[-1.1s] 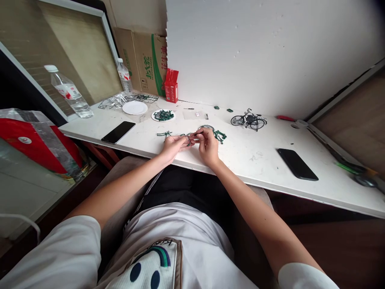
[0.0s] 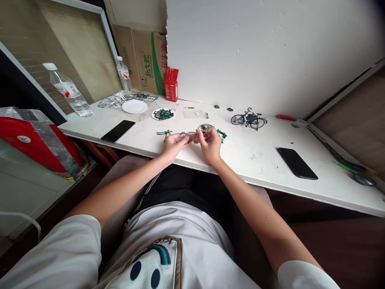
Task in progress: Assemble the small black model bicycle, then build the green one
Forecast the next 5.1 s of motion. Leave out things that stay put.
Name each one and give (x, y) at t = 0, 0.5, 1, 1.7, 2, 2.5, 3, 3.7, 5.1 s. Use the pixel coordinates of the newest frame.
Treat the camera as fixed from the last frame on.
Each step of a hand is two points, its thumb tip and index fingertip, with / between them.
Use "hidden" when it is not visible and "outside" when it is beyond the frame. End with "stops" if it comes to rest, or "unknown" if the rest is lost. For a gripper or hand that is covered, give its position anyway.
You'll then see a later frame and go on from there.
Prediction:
thin metal rod with dark tip: hidden hidden hidden (214, 145) (216, 145) hidden hidden (235, 140) (235, 140)
tiny dark green bicycle part: hidden hidden (208, 132) (234, 142) hidden hidden hidden (238, 143) (238, 143)
left hand: (191, 136)/(188, 136) (193, 138)/(189, 137) (193, 137)/(190, 135) (196, 143)/(193, 140) (196, 145)/(194, 141) (197, 147)/(195, 143) (197, 145)/(194, 141) (194, 139)/(194, 135) (193, 137)/(193, 136)
right hand: (198, 131)/(203, 135) (200, 130)/(203, 139) (212, 122)/(208, 138) (231, 134)/(236, 138) (218, 143)/(218, 138) (216, 150)/(214, 142) (219, 142)/(215, 143) (193, 139)/(195, 135) (194, 135)/(196, 135)

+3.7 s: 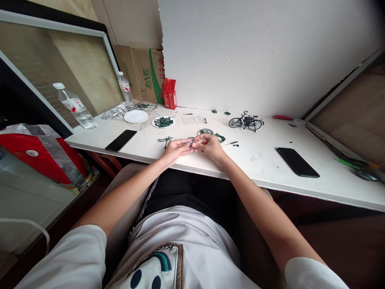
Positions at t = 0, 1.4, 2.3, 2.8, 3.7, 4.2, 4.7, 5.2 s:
thin metal rod with dark tip: (232, 143) (232, 143) (232, 143) (232, 143) (230, 143) (225, 127) (201, 137) (197, 141)
right hand: (192, 144)/(194, 141) (192, 141)/(194, 140) (194, 140)/(195, 143) (199, 135)/(200, 142) (239, 145)/(232, 142) (231, 128)/(229, 129) (206, 129)/(203, 131) (202, 133)/(199, 135)

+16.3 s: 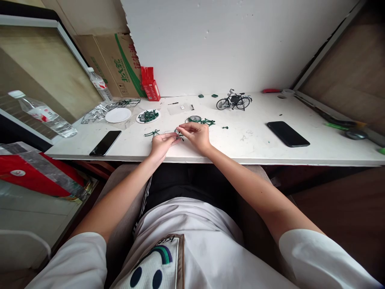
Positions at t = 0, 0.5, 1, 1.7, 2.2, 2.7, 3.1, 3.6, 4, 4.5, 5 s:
small green bicycle fork assembly: (179, 136) (180, 136) (179, 137) (179, 136) (178, 135) (178, 137) (177, 136) (172, 137) (172, 139) (166, 135) (164, 133)
left hand: (178, 136)/(177, 135) (179, 136)/(178, 135) (179, 136)/(177, 135) (180, 136)/(178, 135) (179, 137)/(177, 135) (180, 137)/(177, 135) (181, 139)/(176, 134) (178, 138)/(173, 130) (179, 140)/(175, 131) (172, 136)/(167, 125) (169, 134)/(165, 126)
right hand: (177, 129)/(179, 129) (178, 129)/(176, 127) (176, 129)/(176, 127) (177, 129)/(177, 126) (177, 128)/(176, 126) (178, 127)/(180, 127) (178, 128)/(178, 123) (185, 128)/(177, 127) (187, 131)/(175, 131) (180, 128)/(177, 127) (176, 132)/(176, 134)

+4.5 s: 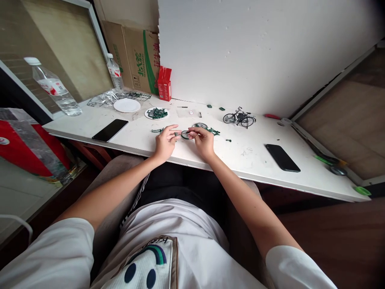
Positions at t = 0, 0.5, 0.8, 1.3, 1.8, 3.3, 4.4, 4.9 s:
right hand: (190, 132)/(188, 130) (186, 134)/(184, 136) (186, 134)/(185, 136) (186, 135)/(184, 134) (188, 134)/(185, 134) (183, 139)/(180, 137) (183, 138)/(184, 146) (184, 135)/(184, 145)

